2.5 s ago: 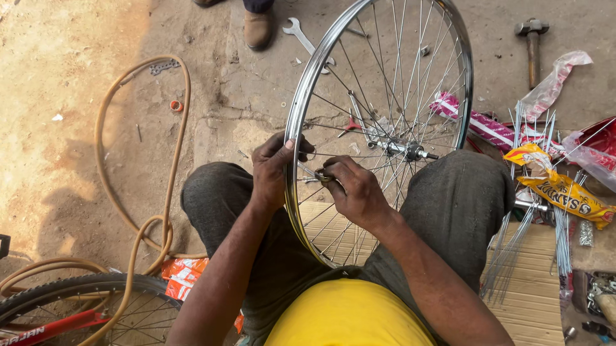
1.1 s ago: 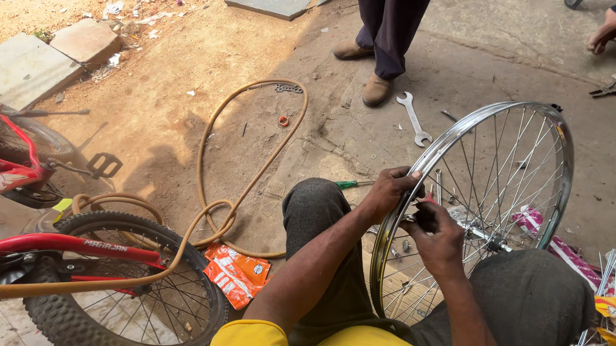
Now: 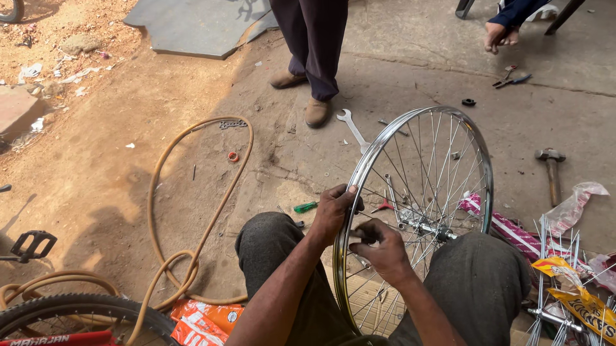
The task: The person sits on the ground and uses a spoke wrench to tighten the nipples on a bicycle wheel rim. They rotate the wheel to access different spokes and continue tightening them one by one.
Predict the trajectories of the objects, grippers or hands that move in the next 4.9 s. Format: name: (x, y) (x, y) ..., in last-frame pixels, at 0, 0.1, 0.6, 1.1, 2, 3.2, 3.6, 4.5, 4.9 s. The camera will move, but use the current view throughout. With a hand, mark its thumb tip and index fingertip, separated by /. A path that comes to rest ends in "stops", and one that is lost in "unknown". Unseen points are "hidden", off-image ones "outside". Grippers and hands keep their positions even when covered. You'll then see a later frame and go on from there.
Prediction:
chrome spoked bicycle wheel: (416, 221) (413, 221) (410, 213) (415, 208) (416, 210) (414, 206) (411, 210) (418, 211) (414, 208)
small metal spoke wrench: (357, 235) (355, 238) (353, 236) (355, 229) (344, 228) (346, 225) (347, 231) (341, 225) (368, 212)
left hand: (354, 186)/(359, 201) (355, 189)/(359, 203) (352, 188)/(357, 201) (344, 181)/(355, 197) (340, 179)/(350, 196) (328, 175)/(346, 192) stops
right hand: (349, 248)/(354, 231) (352, 250)/(360, 240) (351, 246)/(357, 236) (345, 242)/(350, 228) (349, 240)/(341, 222) (344, 237)/(347, 223) (344, 241)/(349, 232) (345, 229)/(349, 226) (363, 224)/(368, 216)

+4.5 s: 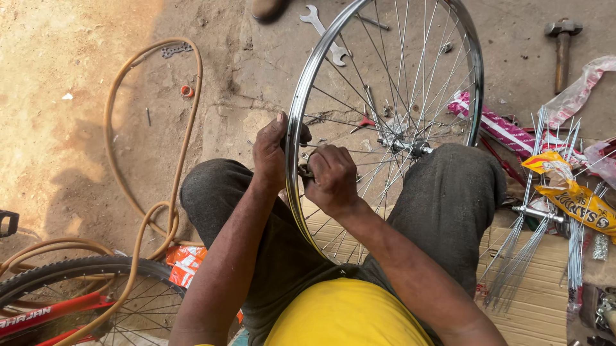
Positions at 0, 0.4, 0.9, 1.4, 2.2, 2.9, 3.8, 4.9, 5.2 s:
chrome spoked bicycle wheel: (387, 133) (382, 130) (381, 127) (368, 127) (365, 119) (370, 124) (366, 131) (358, 129) (371, 128)
small metal spoke wrench: (305, 166) (331, 145) (309, 141) (312, 147) (312, 144) (308, 140) (315, 147) (321, 145) (307, 148)
left hand: (276, 116)/(301, 131) (279, 115)/(300, 126) (266, 111)/(290, 117) (270, 111)/(295, 118) (293, 116)/(304, 118) (290, 119)/(303, 118) (256, 115)/(301, 118) (274, 115)/(307, 119) (279, 117)/(298, 121)
right hand: (311, 169)/(314, 165) (328, 160)/(332, 151) (314, 146)/(308, 137) (312, 161)/(311, 142) (306, 145)/(318, 135) (305, 153)/(308, 143) (313, 161)/(312, 146) (315, 151)/(322, 140) (312, 146)/(305, 135)

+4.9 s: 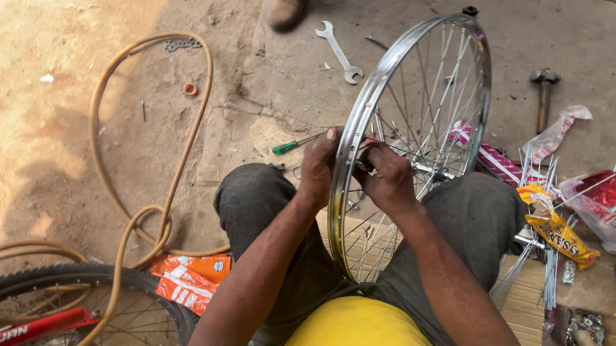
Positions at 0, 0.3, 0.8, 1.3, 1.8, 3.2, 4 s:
chrome spoked bicycle wheel: (412, 156) (420, 155) (424, 157) (421, 156) (420, 158) (418, 158) (445, 177)
small metal spoke wrench: (362, 163) (350, 165) (349, 163) (347, 161) (349, 161) (343, 172) (384, 223)
left hand: (330, 129)/(355, 136) (331, 131)/(345, 137) (317, 130)/(338, 135) (320, 131)/(333, 135) (323, 134)/(334, 138) (338, 133)/(342, 134) (354, 174)/(392, 164)
right hand: (355, 169)/(365, 159) (356, 163)/(349, 152) (342, 169)/(349, 163) (339, 171)/(342, 149) (347, 171)/(357, 162) (342, 190)/(346, 184) (376, 219)/(372, 207)

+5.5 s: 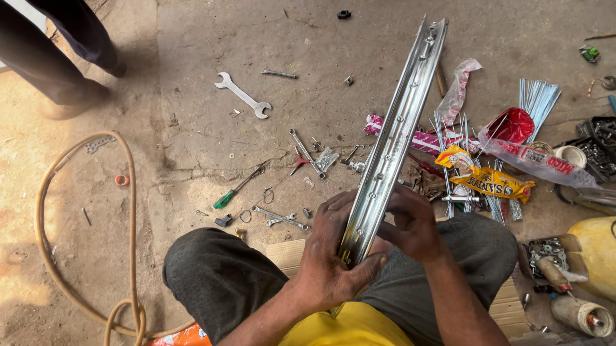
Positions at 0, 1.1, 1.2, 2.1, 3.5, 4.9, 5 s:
chrome spoked bicycle wheel: (393, 159) (388, 156) (393, 159) (383, 156) (377, 153) (386, 144) (389, 146)
left hand: (378, 261)/(362, 204) (383, 259)/(348, 193) (381, 267)/(347, 205) (375, 238)/(343, 175) (388, 254)/(346, 177) (374, 229)/(348, 174) (373, 227)/(345, 170)
right hand: (373, 221)/(375, 205) (358, 198)/(371, 189) (362, 200)/(369, 188) (362, 204)/(358, 180) (348, 203)/(353, 178) (357, 196)/(362, 181) (355, 199)/(356, 180)

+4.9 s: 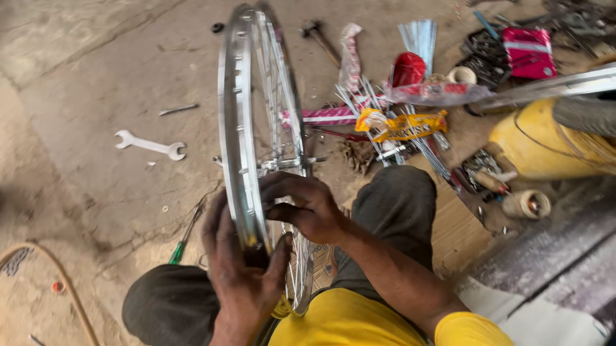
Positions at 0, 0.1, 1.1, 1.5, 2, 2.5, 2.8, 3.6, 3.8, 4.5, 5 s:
chrome spoked bicycle wheel: (264, 159) (266, 159) (249, 175) (249, 169) (256, 175) (270, 158) (262, 159) (260, 166) (254, 150) (252, 170) (252, 173)
left hand: (285, 239)/(233, 200) (282, 237)/(229, 198) (289, 246)/(223, 201) (292, 247)/(231, 201) (299, 255)/(235, 205) (279, 233)/(248, 194) (274, 214)/(238, 177) (285, 216)/(232, 179) (281, 212)/(230, 173) (277, 225)/(226, 186) (279, 226)/(225, 186)
right hand: (268, 212)/(265, 196) (268, 215)/(260, 198) (272, 215)/(268, 199) (267, 205)/(268, 186) (281, 196)/(278, 189) (288, 142)/(283, 132) (277, 183)/(271, 173) (269, 190)/(257, 177) (276, 206)/(271, 189) (269, 197)/(252, 187) (257, 208)/(254, 188)

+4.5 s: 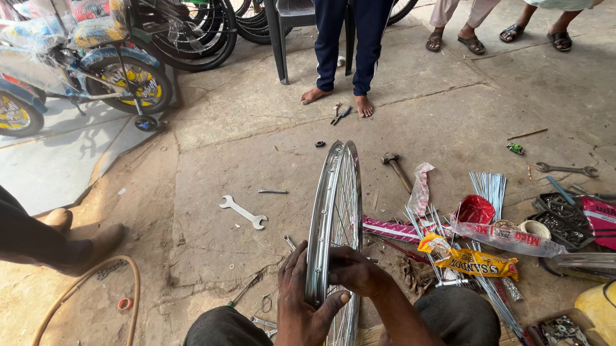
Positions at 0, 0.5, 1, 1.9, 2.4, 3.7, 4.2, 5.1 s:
chrome spoked bicycle wheel: (335, 242) (338, 244) (338, 241) (351, 242) (332, 248) (333, 237) (337, 235) (339, 240)
small metal spoke wrench: hidden hidden hidden hidden (342, 277) hidden hidden (338, 261)
left hand: (348, 294)/(308, 250) (351, 294)/(313, 248) (361, 298)/(320, 244) (370, 314)/(330, 255) (330, 313)/(308, 267) (354, 306)/(320, 248) (350, 319)/(315, 264) (345, 286)/(321, 247)
right hand: (335, 271)/(320, 259) (328, 276)/(326, 259) (334, 270)/(341, 256) (342, 279)/(340, 262) (337, 285)/(340, 274) (341, 286)/(335, 271) (331, 289)/(326, 281) (339, 267)/(343, 255)

